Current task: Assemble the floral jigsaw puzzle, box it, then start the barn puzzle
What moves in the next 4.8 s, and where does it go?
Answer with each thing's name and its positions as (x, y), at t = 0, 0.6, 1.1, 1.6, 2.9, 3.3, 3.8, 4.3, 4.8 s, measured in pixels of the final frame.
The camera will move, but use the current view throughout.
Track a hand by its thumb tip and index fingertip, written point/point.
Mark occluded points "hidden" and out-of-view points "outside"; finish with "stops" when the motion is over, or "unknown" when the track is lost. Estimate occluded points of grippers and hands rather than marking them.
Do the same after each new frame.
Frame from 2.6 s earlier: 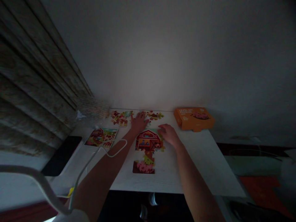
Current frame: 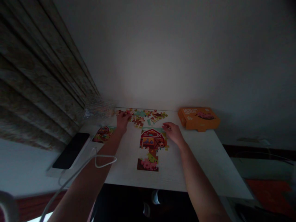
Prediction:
partly assembled barn puzzle: (151, 146) (151, 146) (148, 146) (148, 146) (148, 145) (148, 145) (148, 145) (148, 145) (144, 144)
red and cream puzzle piece: (129, 115) (157, 130) (171, 143) (168, 145) (169, 145) (169, 145) (169, 145) (169, 145) (164, 143)
green and pink puzzle piece: hidden hidden hidden hidden hidden (125, 118) (154, 133) (164, 136) (171, 136)
left hand: (133, 114)/(131, 115) (159, 133)/(157, 131) (159, 143)/(156, 132) (158, 142)/(155, 131) (128, 121)/(123, 116) (127, 120)/(123, 114) (153, 133)/(154, 130) (156, 132)/(156, 131) (156, 141)/(157, 133)
right hand: (163, 126)/(162, 125) (159, 129)/(160, 126) (169, 140)/(168, 139) (168, 143)/(170, 140) (165, 129)/(167, 131) (165, 128)/(167, 130) (156, 134)/(155, 127) (165, 134)/(165, 133) (172, 134)/(172, 132)

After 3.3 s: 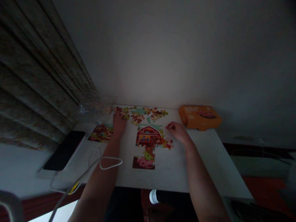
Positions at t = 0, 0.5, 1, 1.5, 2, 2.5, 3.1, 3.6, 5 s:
partly assembled barn puzzle: (148, 144) (148, 144) (148, 144) (144, 143) (141, 140) stops
red and cream puzzle piece: (169, 144) (169, 144) (169, 144) (164, 143) (160, 138) stops
green and pink puzzle piece: (124, 116) (155, 131) (165, 135) (172, 135) (167, 148) (164, 150) (161, 149) stops
left hand: (126, 118)/(122, 111) (154, 132)/(155, 129) (156, 131)/(157, 130) (156, 140)/(157, 131) (152, 137)/(152, 128) (152, 137)/(152, 128) (159, 142)/(159, 134) (159, 140)/(159, 134) (120, 112)/(119, 110)
right hand: (166, 127)/(167, 128) (157, 133)/(155, 125) (167, 134)/(166, 132) (174, 133)/(173, 131) (168, 149)/(171, 143) (165, 149)/(168, 144) (164, 147)/(166, 144) (164, 146)/(167, 143) (165, 131)/(168, 133)

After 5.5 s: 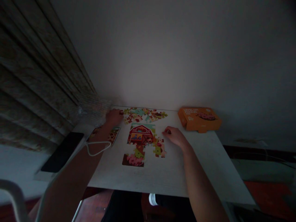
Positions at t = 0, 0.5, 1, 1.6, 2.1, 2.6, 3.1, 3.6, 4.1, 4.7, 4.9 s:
pale blue sky puzzle piece: hidden hidden (135, 110) (158, 126) stops
left hand: (121, 115)/(121, 113) (136, 114)/(136, 109) (135, 114)/(136, 107) (155, 130)/(157, 122) (152, 136)/(153, 128) (153, 134)/(155, 128) (150, 129)/(152, 126) (145, 114)/(143, 108) (136, 112)/(133, 110) stops
right hand: (163, 133)/(165, 135) (163, 132)/(164, 134) (164, 132)/(164, 133) (160, 128)/(159, 124) (161, 128)/(160, 125) (160, 128)/(159, 126) (161, 128)/(160, 124) (165, 126)/(163, 125) stops

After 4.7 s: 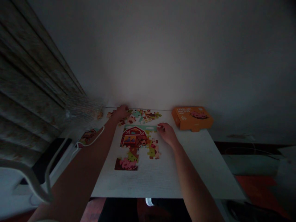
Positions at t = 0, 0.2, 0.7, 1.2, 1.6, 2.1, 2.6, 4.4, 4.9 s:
green and brown puzzle piece: hidden (127, 110) (128, 108) (154, 127) (159, 126) (164, 132) (164, 132) (163, 120) (164, 120)
left hand: (130, 114)/(128, 110) (130, 115)/(127, 111) (128, 109)/(127, 107) (152, 131)/(150, 132) (146, 131)/(149, 130) (147, 132)/(149, 131) (141, 130)/(143, 126) (115, 121)/(115, 115) unknown
right hand: (158, 128)/(157, 126) (159, 128)/(157, 126) (159, 126)/(157, 125) (155, 127)/(154, 126) (159, 125)/(160, 124) (165, 130)/(163, 130) (164, 128)/(164, 128) (164, 126)/(163, 123) (164, 126)/(162, 123)

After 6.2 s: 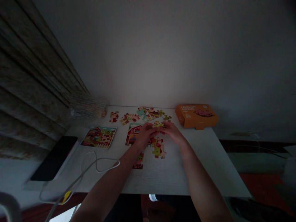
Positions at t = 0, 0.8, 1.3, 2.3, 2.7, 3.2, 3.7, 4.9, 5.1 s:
partly assembled barn puzzle: (137, 144) (137, 144) (137, 144) (137, 144) (137, 144) (137, 144) (137, 144) (149, 140) (150, 140)
green and pink puzzle piece: (159, 153) (159, 153) (159, 153) (159, 153) (159, 153) (159, 153) (159, 153) (170, 148) (170, 146)
yellow-green puzzle piece: (158, 125) (157, 133) stops
left hand: (157, 128)/(153, 127) (151, 132)/(152, 127) (152, 134)/(153, 129) (156, 137)/(159, 133) (146, 126)/(148, 124) (161, 143)/(162, 133) (138, 125)/(138, 119) (117, 120)/(113, 116) (119, 116)/(117, 114)
right hand: (157, 127)/(159, 128) (159, 133)/(158, 130) (158, 133)/(156, 130) (168, 123)/(168, 118) (167, 122)/(168, 117) (168, 122)/(167, 118) (169, 121)/(168, 118) (155, 138)/(152, 128) (160, 126)/(160, 124)

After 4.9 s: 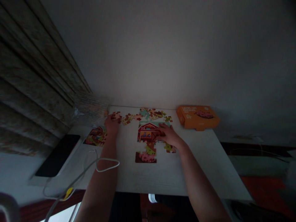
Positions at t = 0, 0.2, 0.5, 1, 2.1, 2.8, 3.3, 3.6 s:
partly assembled barn puzzle: (150, 141) (150, 140) (150, 140) (150, 140) (142, 140) stops
green and pink puzzle piece: (170, 149) (171, 147) (171, 147) (171, 147) (163, 147) stops
pink and brown spotted puzzle piece: (117, 118) (120, 116) (149, 120) (160, 125) (172, 138) (169, 140) stops
left hand: (119, 119)/(115, 116) (121, 116)/(118, 114) (150, 122)/(146, 120) (162, 132)/(159, 129) (157, 146)/(158, 136) (154, 148)/(159, 137) (146, 127)/(149, 126) (140, 123)/(138, 117)
right hand: (155, 138)/(153, 129) (161, 127)/(160, 124) (167, 120)/(165, 122) (162, 127)/(162, 125) (168, 138)/(172, 135) (167, 140)/(173, 136) (168, 139)/(171, 133) (166, 139)/(169, 132)

